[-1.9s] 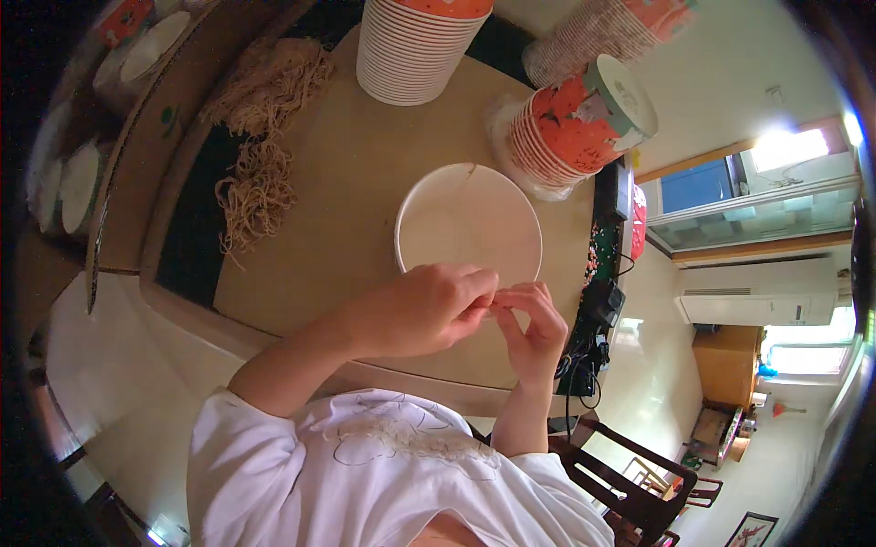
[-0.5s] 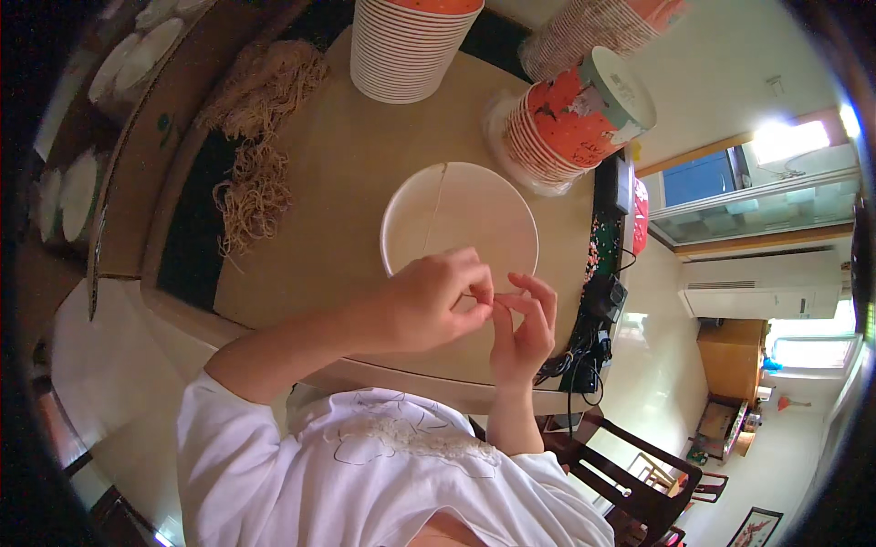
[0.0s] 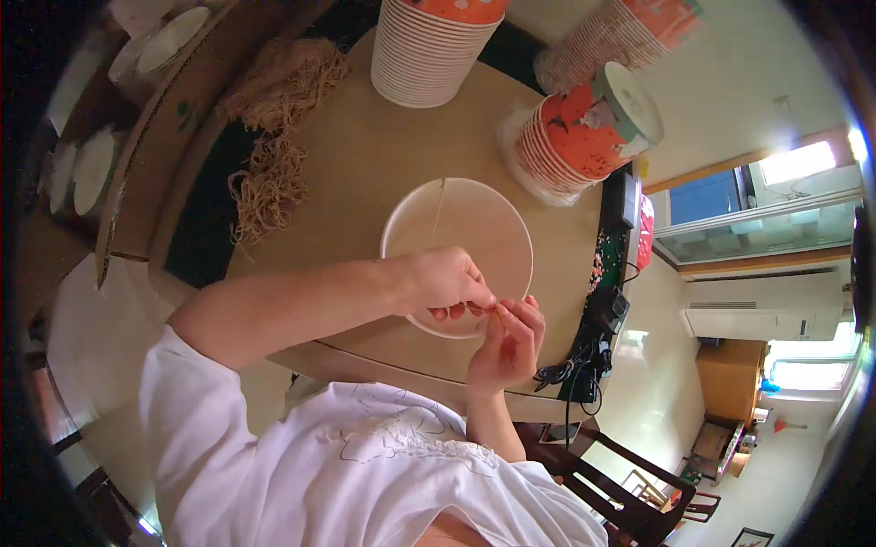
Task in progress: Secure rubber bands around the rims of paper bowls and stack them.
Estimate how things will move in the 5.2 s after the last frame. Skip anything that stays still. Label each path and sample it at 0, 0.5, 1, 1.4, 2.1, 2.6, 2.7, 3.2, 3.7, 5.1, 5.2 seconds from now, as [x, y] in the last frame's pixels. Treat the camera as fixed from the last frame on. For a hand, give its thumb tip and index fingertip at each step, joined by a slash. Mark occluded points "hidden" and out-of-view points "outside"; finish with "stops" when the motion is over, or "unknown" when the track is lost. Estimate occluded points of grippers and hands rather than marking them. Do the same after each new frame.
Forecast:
orange paper bowl with white inside: [457, 249] [459, 250] [453, 256] [450, 257] [448, 256] [446, 256] [445, 254] [444, 252] [445, 250] [444, 244] [439, 240]
thin tan band: [489, 306] [489, 311] [477, 325] [477, 320] [478, 317] [476, 317] [475, 317] [472, 310] [471, 309] [482, 318] [494, 319]
left hand: [491, 301]/[484, 313] [484, 312]/[482, 318] [471, 319]/[472, 317] [470, 309]/[472, 310] [470, 313]/[467, 309] [467, 310]/[466, 303] [468, 310]/[468, 303] [467, 305]/[464, 298] [467, 299]/[460, 289] [470, 310]/[473, 298] [479, 301]/[483, 289]
right hand: [493, 311]/[497, 310] [486, 316]/[493, 310] [483, 340]/[497, 322] [475, 326]/[485, 320] stops

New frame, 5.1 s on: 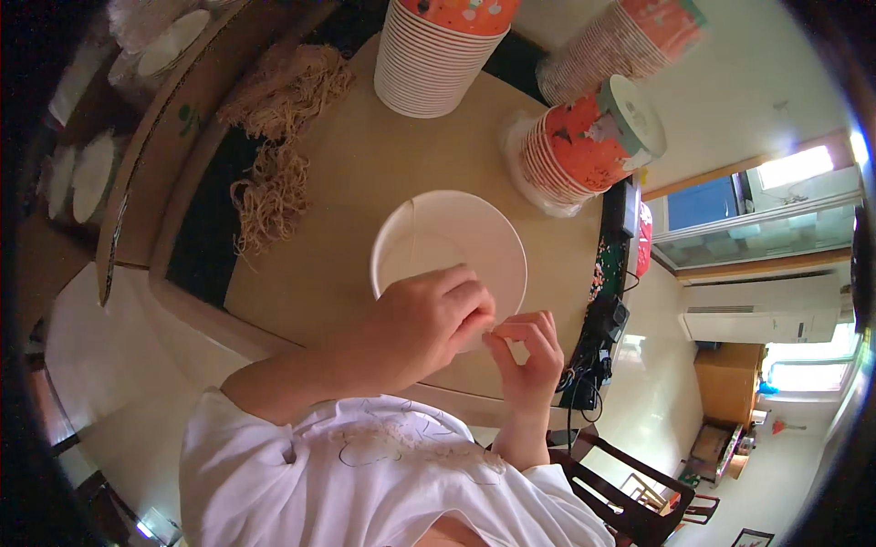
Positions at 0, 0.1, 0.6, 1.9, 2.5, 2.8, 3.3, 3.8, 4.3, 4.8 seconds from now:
orange paper bowl with white inside: [449, 258] [445, 254] [441, 271] [467, 329] [458, 352] [465, 363] [478, 346] [675, 195] [673, 104] [609, 130]
thin tan band: [487, 331] [499, 332] [523, 302] [387, 321] [369, 352] [378, 361] [430, 326] [611, 343] hidden hidden
left hand: [476, 324]/[479, 313] [486, 315]/[490, 304] [472, 289]/[499, 259] [440, 260]/[446, 260] [436, 275]/[450, 259] [437, 298]/[466, 282] [434, 313]/[440, 273] [612, 291]/[644, 153] [591, 128]/[649, 88] [474, 232]/[492, 209]
right hand: [489, 334]/[500, 332] [492, 338]/[505, 336] [541, 296]/[548, 287] [524, 288]/[514, 281] [535, 317]/[538, 299] [542, 323]/[540, 310] [558, 337]/[554, 309] [720, 285]/[692, 241] [707, 156]/[704, 135] [753, 181]/[778, 179]

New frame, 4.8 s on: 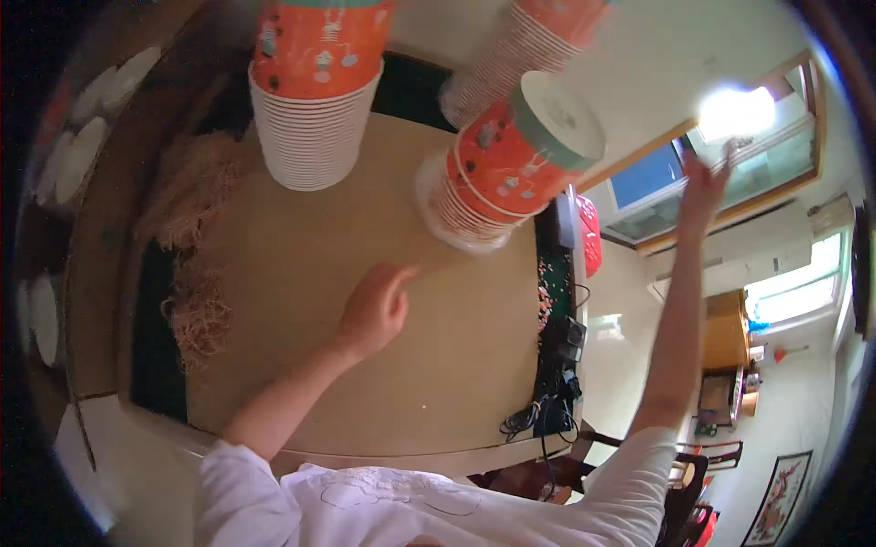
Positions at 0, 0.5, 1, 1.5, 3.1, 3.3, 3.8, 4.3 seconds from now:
orange paper bowl with white inside: hidden hidden hidden hidden [481, 264] [444, 324] [385, 356] [385, 356]
left hand: [399, 297]/[411, 271] [386, 301]/[390, 288] [400, 311]/[405, 303] [394, 308]/[395, 294] [270, 195]/[261, 150] [287, 325]/[283, 302] [319, 338]/[320, 327] [294, 358]/[291, 345]
right hand: [694, 159]/[723, 148] [462, 387]/[446, 382] [520, 298]/[519, 298] [396, 268]/[396, 271] [607, 186]/[621, 167] [523, 282]/[534, 253] [514, 360]/[537, 330] outside

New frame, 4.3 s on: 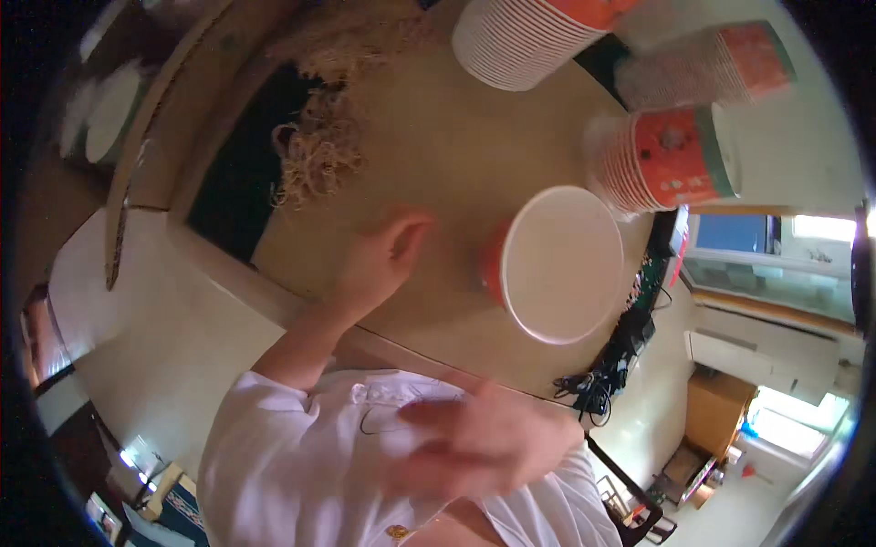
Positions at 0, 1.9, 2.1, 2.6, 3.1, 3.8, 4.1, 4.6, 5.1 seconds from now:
orange paper bowl with white inside: [556, 264] [556, 264] [556, 264] [556, 264] [556, 264] [556, 264] [556, 264] [548, 224] [551, 226]
thin tan band: hidden [530, 397] [532, 398] [618, 386] [594, 352] [591, 355] [579, 393] [554, 327] [579, 282]
left hand: [419, 236]/[423, 222] [498, 397]/[492, 398] [488, 419]/[483, 413] [531, 353]/[537, 344] [558, 358]/[590, 345] [585, 354]/[580, 347] [571, 351]/[579, 336] [552, 290]/[560, 275] [549, 274]/[562, 252]
right hand: [443, 475]/[413, 468] [605, 367]/[585, 370] [623, 364]/[603, 368] [670, 367]/[658, 362] [597, 359]/[593, 353] [581, 353]/[591, 354] [597, 339]/[601, 342] [576, 304]/[580, 301] [578, 301]/[585, 297]

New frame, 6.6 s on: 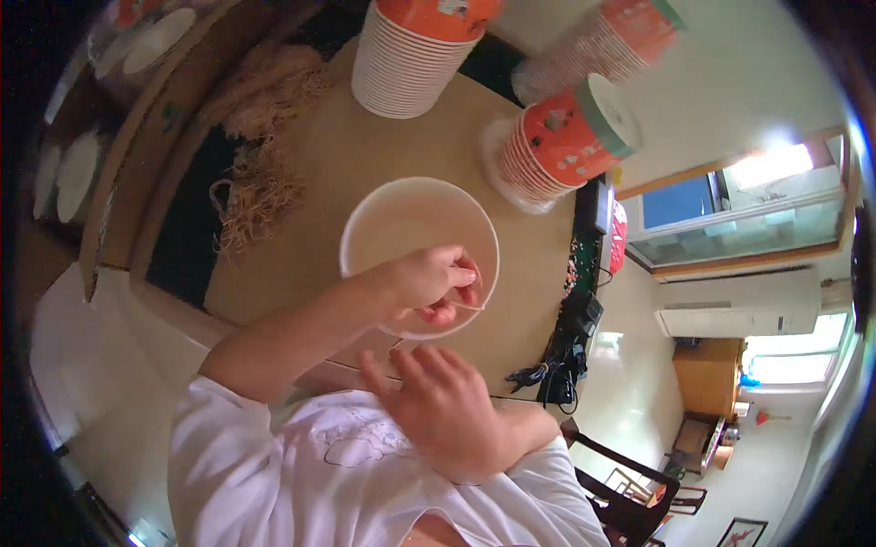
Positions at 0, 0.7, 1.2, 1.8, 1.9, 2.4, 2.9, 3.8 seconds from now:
orange paper bowl with white inside: [419, 250] [409, 241] [419, 234] [446, 219] [447, 218] [453, 228] [456, 228] [442, 232]
thin tan band: [463, 304] [469, 265] [462, 273] hidden hidden hidden hidden [476, 284]
left hand: [470, 276]/[470, 283] [470, 276]/[458, 267] [458, 299]/[461, 290] [468, 295]/[469, 284] [467, 298]/[473, 287] [468, 306]/[469, 297] [458, 303]/[459, 296] [477, 277]/[474, 286]
right hand: [377, 390]/[363, 364] [477, 279]/[476, 265] [478, 277]/[476, 268] [494, 275]/[490, 264] [494, 278]/[489, 266] [499, 284]/[493, 272] [499, 287]/[494, 275] [479, 296]/[482, 278]

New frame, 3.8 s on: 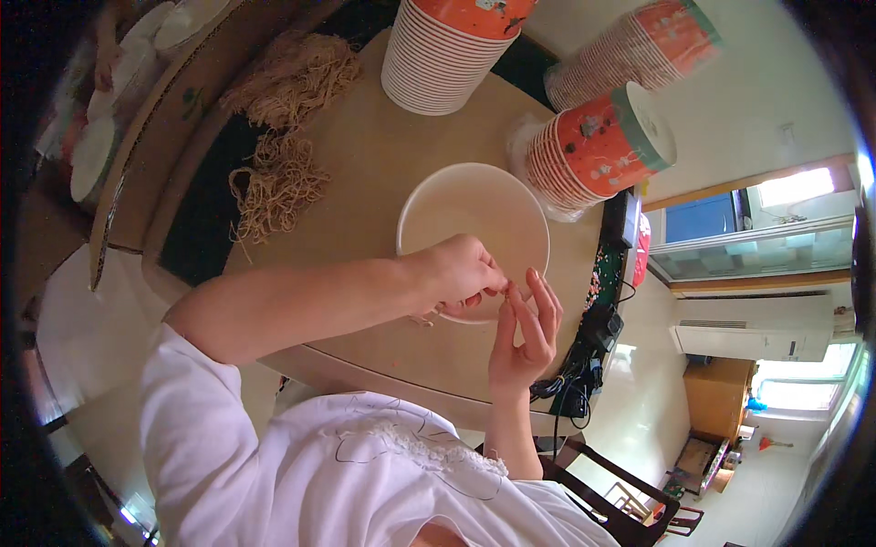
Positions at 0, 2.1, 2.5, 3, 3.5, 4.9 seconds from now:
orange paper bowl with white inside: [474, 237] [466, 236] [468, 236] [468, 236] [470, 235] [516, 254]
left hand: [505, 285]/[501, 294] [494, 294]/[489, 293] [493, 292]/[488, 288] [497, 289]/[492, 286] [498, 281]/[491, 278] [490, 266]/[489, 259]
right hand: [506, 306]/[511, 288] [498, 307]/[513, 302] [499, 307]/[511, 301] [497, 308]/[507, 304] [503, 306]/[508, 303] [494, 318]/[499, 312]

